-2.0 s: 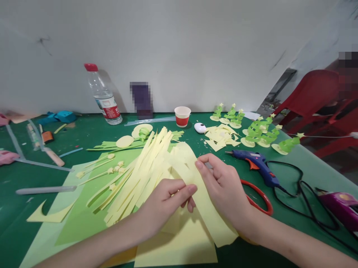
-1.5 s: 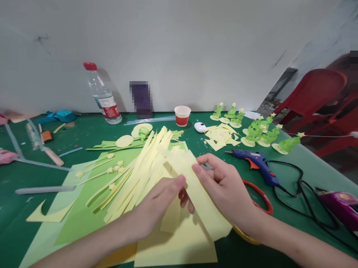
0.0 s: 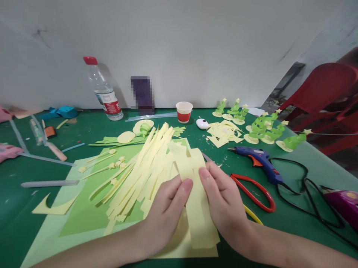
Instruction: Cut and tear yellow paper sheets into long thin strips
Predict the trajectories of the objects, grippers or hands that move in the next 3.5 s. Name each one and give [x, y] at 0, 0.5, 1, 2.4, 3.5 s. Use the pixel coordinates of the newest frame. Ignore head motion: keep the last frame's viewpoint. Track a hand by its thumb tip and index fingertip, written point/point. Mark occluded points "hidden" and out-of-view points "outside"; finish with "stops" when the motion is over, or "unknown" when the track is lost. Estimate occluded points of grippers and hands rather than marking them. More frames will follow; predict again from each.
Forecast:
stack of wide yellow paper strips: [197, 197] [194, 193] [197, 192] [190, 182] [187, 171]
left hand: [191, 178]/[181, 203] [183, 169]/[176, 195] [190, 177]/[182, 205] [185, 175]/[177, 201] [189, 174]/[190, 197]
right hand: [197, 170]/[208, 192] [192, 167]/[203, 187] [198, 166]/[209, 190] [193, 174]/[203, 197] [187, 169]/[193, 172]

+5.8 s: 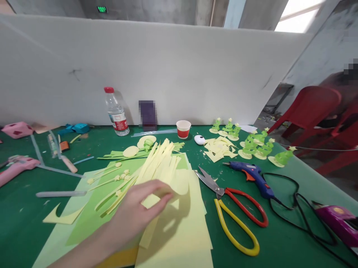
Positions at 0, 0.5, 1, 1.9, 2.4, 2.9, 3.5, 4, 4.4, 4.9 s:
long yellow paper strip: [178, 185] [170, 189] [179, 196] [179, 199] [168, 203] [173, 208] [188, 216] [190, 219] [190, 220] [189, 217]
left hand: [169, 195]/[172, 201] [183, 166]/[187, 192] [193, 168]/[207, 177] [191, 182]/[197, 192] [189, 176]/[187, 187] [189, 181]/[178, 197] [192, 195]/[178, 230] [191, 203]/[182, 232] [189, 204]/[179, 230] [193, 198]/[182, 226]

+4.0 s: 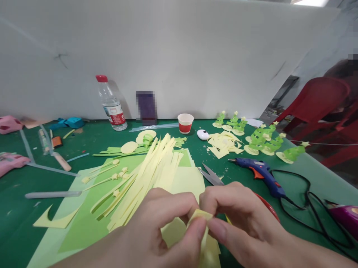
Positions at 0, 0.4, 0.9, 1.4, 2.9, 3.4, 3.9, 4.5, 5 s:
long yellow paper strip: [204, 238] [203, 238] [202, 235] [190, 224] [176, 214] [175, 239] [174, 241] [167, 239] [169, 234]
left hand: [203, 215]/[192, 252] [199, 216]/[188, 248] [205, 209]/[192, 246] [203, 197]/[205, 218] [200, 188]/[194, 208] [196, 219]/[189, 243] [196, 216]/[186, 238] [190, 212]/[180, 240] [195, 209]/[185, 235]
right hand: [194, 226]/[218, 254] [194, 222]/[216, 246] [198, 221]/[217, 237] [202, 205]/[216, 221] [203, 181]/[208, 192] [209, 196]/[219, 207] [196, 213]/[194, 214] [206, 189]/[206, 191] [198, 193]/[202, 201]

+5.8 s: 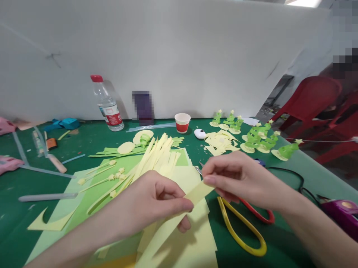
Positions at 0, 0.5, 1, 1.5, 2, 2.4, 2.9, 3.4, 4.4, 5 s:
long yellow paper strip: [173, 222] [170, 225] [174, 227] [175, 233] [200, 209] [200, 217] [193, 191] [198, 196] [197, 195] [195, 186]
left hand: [195, 207]/[191, 235] [193, 212]/[179, 239] [198, 217]/[185, 244] [192, 217]/[181, 249] [193, 216]/[178, 239] [192, 216]/[180, 244] [172, 180]/[193, 179] [193, 192]/[197, 202] [190, 185]/[193, 184] [186, 180]/[186, 188]
right hand: [200, 183]/[209, 192] [207, 195]/[210, 203] [214, 205]/[234, 226] [200, 216]/[202, 231] [218, 206]/[228, 228] [203, 214]/[215, 244] [202, 194]/[213, 220] [202, 197]/[216, 222] [205, 194]/[227, 216] [212, 192]/[226, 210]

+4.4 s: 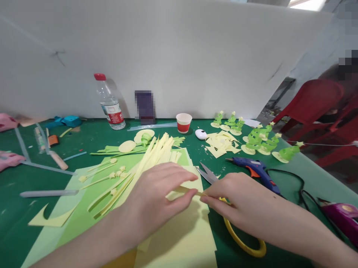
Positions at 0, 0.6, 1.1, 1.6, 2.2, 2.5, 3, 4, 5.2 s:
long yellow paper strip: [199, 194] [196, 185] [195, 181] [196, 190] [201, 186] [195, 191] [195, 202] [195, 185] [193, 203]
left hand: [192, 184]/[194, 183] [187, 179]/[187, 187] [187, 183]/[192, 184] [190, 187]/[195, 211] [172, 182]/[174, 207] [163, 190]/[162, 191] [188, 191]/[182, 213] [186, 189]/[184, 206] [193, 200]/[185, 228]
right hand: [205, 193]/[228, 216] [213, 192]/[227, 209] [201, 180]/[199, 192] [199, 188]/[197, 195] [214, 190]/[213, 196] [220, 192]/[220, 199] [210, 201]/[212, 207] [209, 181]/[208, 188] [193, 201]/[195, 208]

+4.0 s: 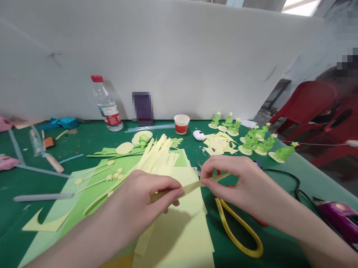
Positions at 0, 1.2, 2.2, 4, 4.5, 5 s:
long yellow paper strip: [192, 187] [190, 205] [177, 181] [213, 180] [180, 151] [176, 171]
left hand: [183, 191]/[181, 208] [189, 202]/[181, 230] [166, 187]/[163, 198] [157, 186]/[157, 193] [180, 164]/[183, 156] [170, 151]/[174, 156]
right hand: [205, 182]/[204, 189] [190, 203]/[192, 210] [236, 153]/[242, 163] unknown

